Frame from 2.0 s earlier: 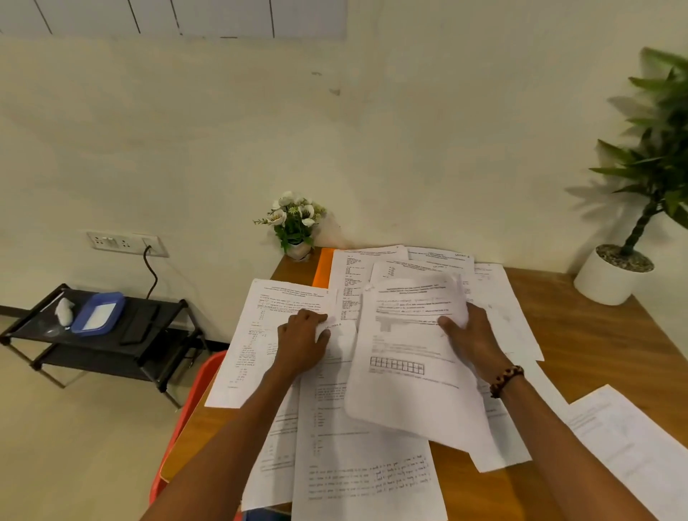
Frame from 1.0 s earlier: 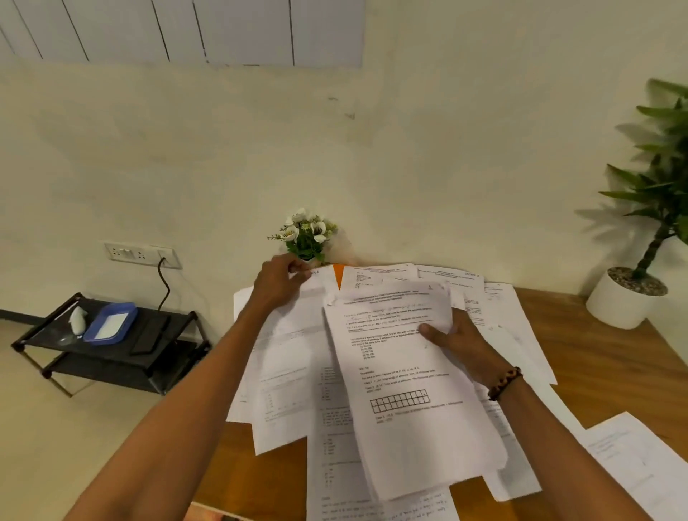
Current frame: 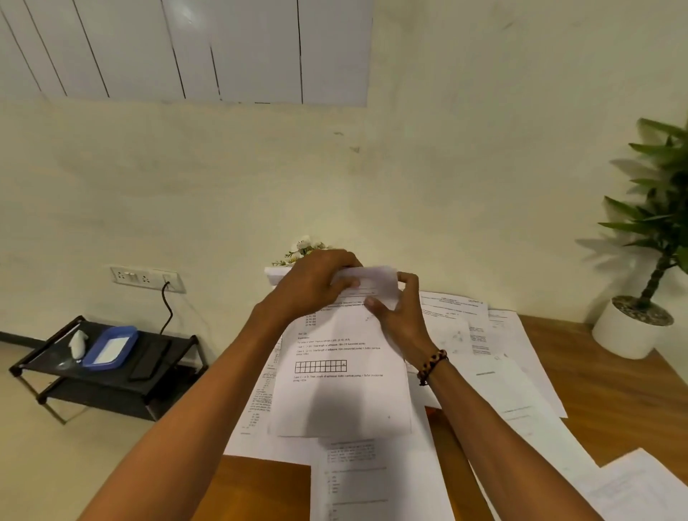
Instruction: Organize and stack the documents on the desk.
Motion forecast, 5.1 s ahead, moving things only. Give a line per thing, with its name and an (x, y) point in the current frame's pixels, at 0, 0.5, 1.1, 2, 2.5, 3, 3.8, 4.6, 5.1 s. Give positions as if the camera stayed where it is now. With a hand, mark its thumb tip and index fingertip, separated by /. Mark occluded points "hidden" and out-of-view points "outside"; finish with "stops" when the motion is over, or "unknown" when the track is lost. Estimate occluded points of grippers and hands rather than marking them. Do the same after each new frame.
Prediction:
stack of printed papers with a grid on the top page: (340, 357) (338, 329) (337, 315) (362, 398) (363, 399) (424, 348) (460, 326) (513, 327) (513, 325)
white printed sheet with pen marks: (445, 331) (445, 331) (445, 331) (450, 353) (458, 329) (505, 347) hidden hidden hidden
left hand: (359, 282)/(360, 273) (355, 263)/(362, 263) (372, 249)/(382, 249) (408, 322)/(407, 326) (405, 324)/(402, 334) (425, 268)/(423, 269) (443, 266)/(406, 226) (504, 312)/(494, 308) (494, 303)/(485, 290)
right hand: (363, 298)/(384, 280) (374, 292)/(379, 299) (365, 295)/(372, 271) (459, 341)/(464, 338) (481, 330)/(479, 325) (470, 302)/(475, 310) (491, 293)/(493, 289) (525, 323)/(531, 313) (541, 313)/(548, 299)

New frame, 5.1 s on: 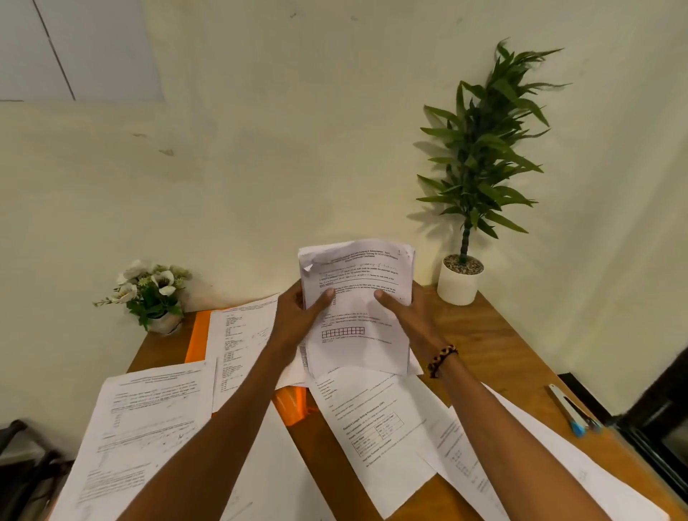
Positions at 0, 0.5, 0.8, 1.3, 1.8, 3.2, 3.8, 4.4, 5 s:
stack of printed papers with a grid on the top page: (356, 308) (359, 309) (358, 306) (368, 308) (379, 342) (350, 356) (375, 347) (382, 349) (369, 341)
left hand: (335, 292)/(328, 281) (332, 264)/(338, 265) (334, 263)/(339, 267) (350, 280)/(357, 289) (359, 309)/(366, 307) (292, 330)/(291, 331) (335, 348)/(339, 344) (363, 381)/(350, 365) (329, 360)/(324, 351)
right hand: (376, 292)/(381, 276) (384, 272)/(384, 264) (375, 282)/(380, 272) (385, 301)/(387, 294) (397, 337)/(398, 319) (431, 357)/(426, 340) (414, 349)/(417, 336) (402, 378)/(408, 370) (423, 376)/(426, 367)

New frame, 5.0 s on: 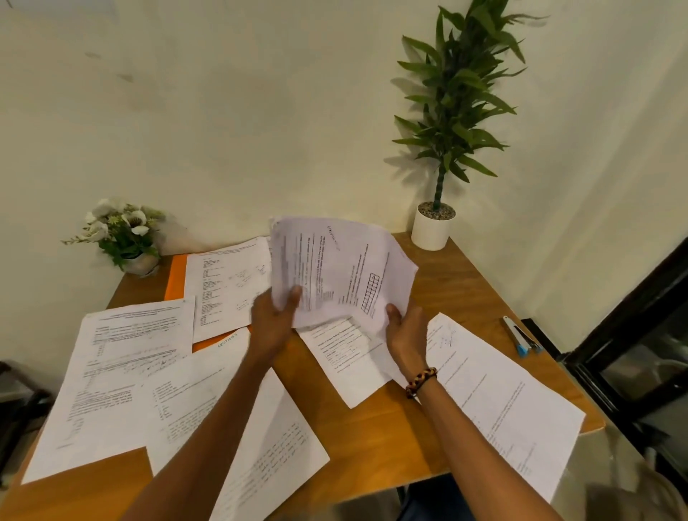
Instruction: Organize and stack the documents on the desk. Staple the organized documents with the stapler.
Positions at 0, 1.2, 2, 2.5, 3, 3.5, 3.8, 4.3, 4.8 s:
stack of printed papers with a grid on the top page: (340, 274) (346, 267) (338, 316) (340, 368) (348, 377) (364, 378) (369, 373) (379, 367) (385, 374)
blue and silver stapler: (519, 336) (519, 336) (519, 336) (519, 336) (519, 336) (519, 336) (519, 336) (506, 328) (494, 320)
left hand: (302, 290)/(298, 284) (321, 254)/(323, 244) (299, 249)/(313, 254) (341, 285)/(347, 298) (361, 301)/(365, 311) (386, 289)/(382, 297) (403, 293)/(396, 296) (416, 300)/(412, 302) (429, 309)/(422, 312)
right hand: (389, 305)/(393, 299) (371, 272)/(371, 254) (362, 337)/(360, 314) (371, 285)/(379, 272) (362, 285)/(362, 280) (381, 283)/(381, 281) (395, 287)/(400, 282) (498, 318)/(514, 309) (486, 310)/(496, 314)

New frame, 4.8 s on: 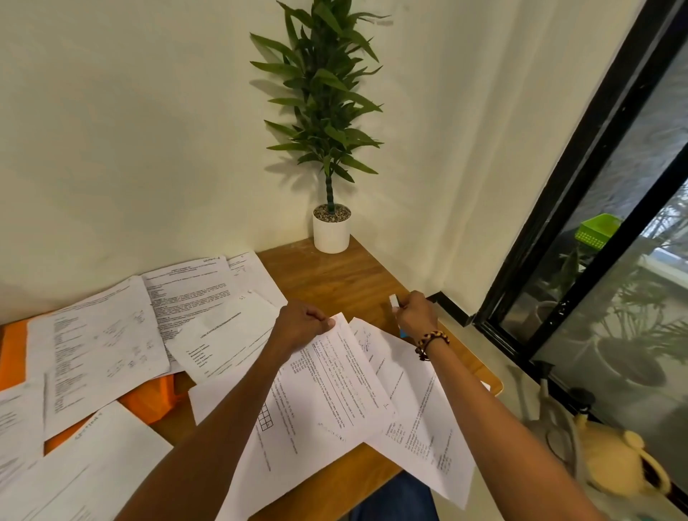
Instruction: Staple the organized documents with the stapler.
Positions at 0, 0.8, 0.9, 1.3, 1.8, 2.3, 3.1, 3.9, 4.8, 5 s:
stack of printed papers with a grid on the top page: (301, 403) (315, 409) (315, 409) (308, 413) (299, 417) (304, 417) (302, 422) stops
blue and silver stapler: (399, 315) (366, 309) (363, 310) (357, 306) (341, 307) (337, 308) (331, 310) (336, 314) (335, 321) (337, 322)
left hand: (336, 321)/(329, 326) (353, 328)/(347, 332) (354, 329)/(345, 334) (340, 325)/(327, 332) (334, 325)/(317, 330) (342, 329)/(322, 320) (331, 331)/(318, 326) (335, 338)/(331, 338) (336, 346)/(332, 344) (337, 340)/(332, 344)
right hand: (392, 306)/(401, 307) (365, 301)/(360, 300) (362, 301)/(359, 300) (359, 298)/(353, 295) (342, 296)/(337, 296) (338, 298)/(336, 304) (331, 300)/(332, 306) (332, 306)/(333, 313) (332, 315)/(337, 319) (339, 320)/(345, 327)

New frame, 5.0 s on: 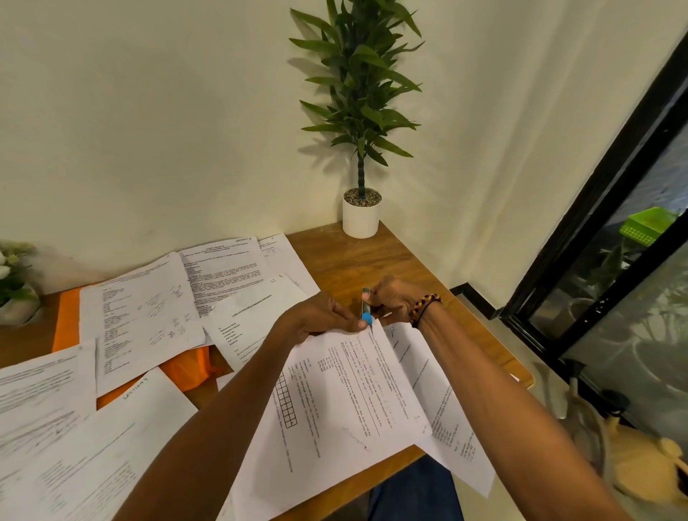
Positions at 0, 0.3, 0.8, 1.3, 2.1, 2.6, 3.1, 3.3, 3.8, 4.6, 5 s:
stack of printed papers with a grid on the top page: (326, 403) (327, 402) (323, 400) (323, 393) (326, 349) (317, 334) (327, 308) (327, 301) (328, 293) (348, 279) (347, 272)
blue and silver stapler: (365, 306) (362, 298) (357, 291) (352, 282) (391, 285) (386, 282) (379, 277) (376, 279) (381, 273) (364, 274) (356, 275)
left hand: (366, 323)/(360, 327) (371, 314)/(354, 329) (357, 311)/(341, 317) (362, 308)/(352, 313) (309, 261)/(311, 267) (296, 256)/(297, 259) (278, 249)/(280, 251) (272, 249)/(272, 252) (275, 251)/(276, 250) (333, 274)/(308, 260) (346, 291)/(328, 267)
right hand: (366, 304)/(373, 312) (354, 291)/(361, 301) unknown

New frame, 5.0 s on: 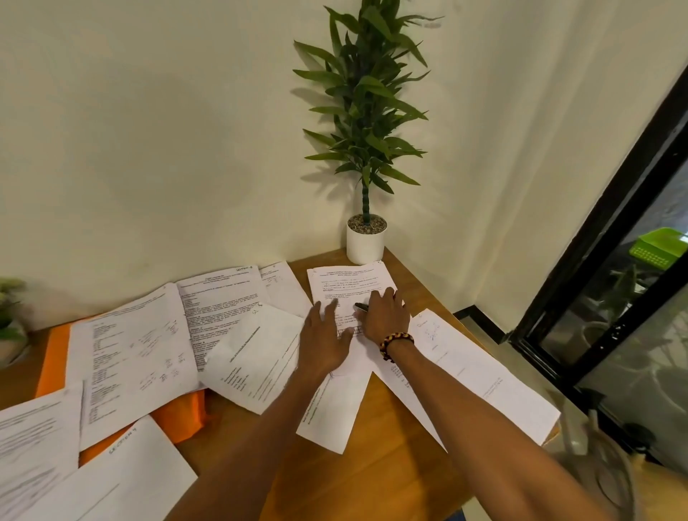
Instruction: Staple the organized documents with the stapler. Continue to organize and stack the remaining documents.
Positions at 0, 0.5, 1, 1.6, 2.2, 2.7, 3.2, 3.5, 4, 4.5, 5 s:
blue and silver stapler: (362, 307) (374, 315) stops
greenish-white printed sheet with a table: (285, 374) (284, 375) (289, 399) (290, 464) (318, 459) (308, 463) (316, 454) (313, 456) (304, 449) (295, 435) (298, 434)
white sheet with dense text: (220, 309) (220, 309) (220, 309) (220, 309) (220, 309) (220, 309) (242, 341) (244, 343) hidden hidden hidden
white printed sheet with a heading: (284, 288) (284, 288) (284, 288) (284, 288) (284, 288) (284, 321) (260, 291) (260, 291) (241, 329) (251, 322) (248, 321)
left hand: (352, 325)/(333, 299) (338, 339)/(328, 320) (304, 373)/(290, 345) (286, 381)/(263, 354) (287, 372)/(279, 367) (277, 378)/(270, 355) (282, 377)/(283, 353) (284, 380)/(283, 363) (270, 370)/(264, 344) (270, 349)/(265, 334) (278, 345)/(270, 326)
right hand: (358, 310)/(373, 304) (338, 361)/(346, 344) (308, 390)/(321, 360) (295, 415)/(301, 391) (307, 368)/(315, 352) (311, 328)/(310, 333) (289, 341)/(310, 330) (296, 345)/(302, 327) (307, 364)/(295, 343) (303, 356)/(303, 358) (289, 353)/(293, 343)

